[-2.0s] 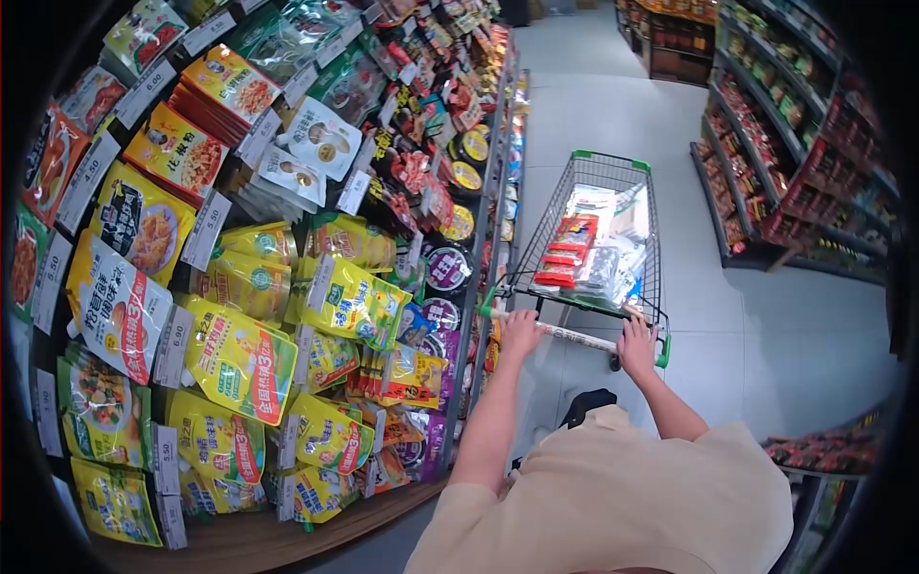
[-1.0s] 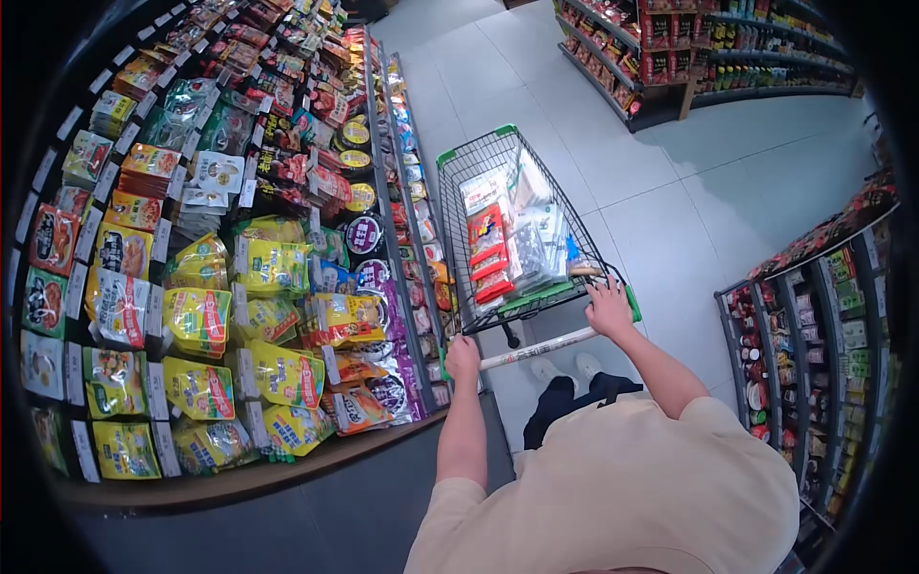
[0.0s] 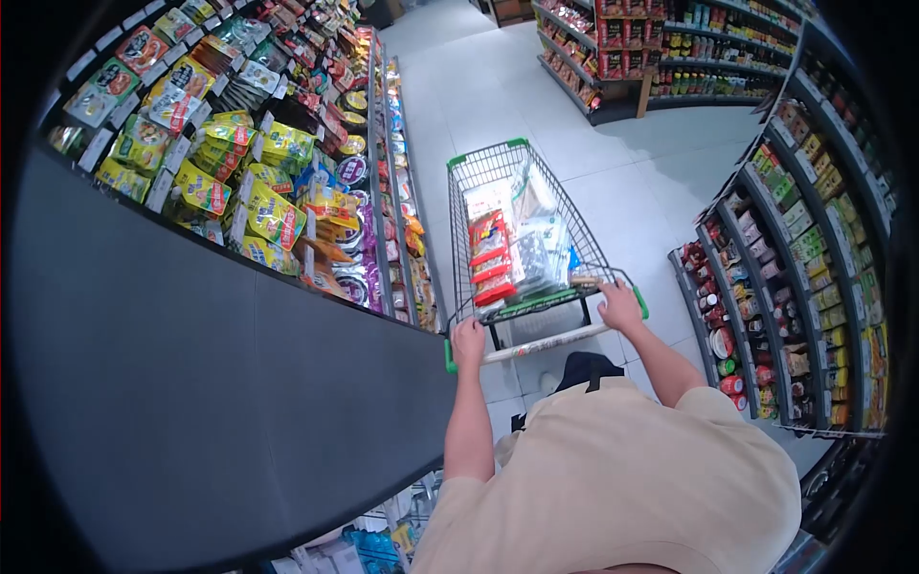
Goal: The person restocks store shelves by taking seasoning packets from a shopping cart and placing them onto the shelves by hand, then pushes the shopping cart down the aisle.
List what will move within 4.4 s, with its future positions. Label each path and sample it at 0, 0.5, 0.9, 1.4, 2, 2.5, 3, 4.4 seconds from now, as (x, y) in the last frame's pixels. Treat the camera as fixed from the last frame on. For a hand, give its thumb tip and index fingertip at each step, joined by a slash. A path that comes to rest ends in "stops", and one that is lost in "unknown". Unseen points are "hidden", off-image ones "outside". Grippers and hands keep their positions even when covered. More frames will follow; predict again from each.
wire shopping cart with green trim: (520, 251) (560, 327) (585, 404) (605, 482) (621, 558) outside outside outside
left hand: (477, 323)/(477, 321) (487, 401)/(486, 397) (506, 467)/(506, 462) (527, 526)/(528, 519) outside outside outside outside
right hand: (604, 304)/(601, 286) (618, 395)/(621, 375) (635, 461)/(641, 445) (650, 528)/(653, 516) outside outside outside outside

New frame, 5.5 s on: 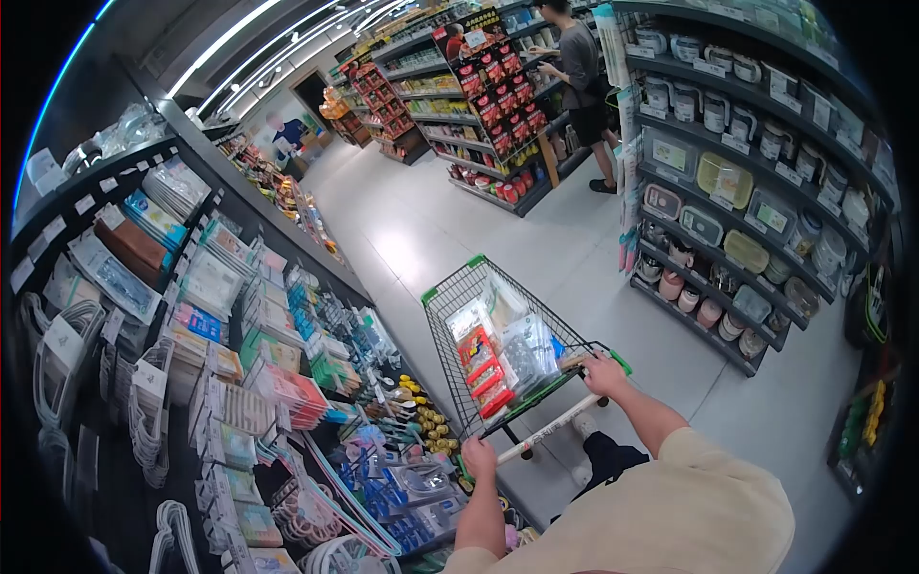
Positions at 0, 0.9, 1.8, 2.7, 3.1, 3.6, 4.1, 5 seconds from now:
wire shopping cart with green trim: (507, 353) (567, 408) (596, 434) (605, 442) (604, 439) (597, 440) (596, 443) (609, 452)
left hand: (481, 441)/(479, 438) (541, 507)/(538, 503) (582, 532)/(577, 526) (607, 546)/(601, 541) (601, 543)/(595, 538) (595, 538)/(591, 533) (592, 535)/(587, 531) (604, 540)/(598, 535)
right hand: (588, 376)/(587, 367) (653, 429)/(649, 418) (688, 440)/(682, 428) (707, 450)/(702, 439) (705, 450)/(699, 439) (699, 444)/(692, 434) (697, 445)/(691, 434) (705, 445)/(699, 434)

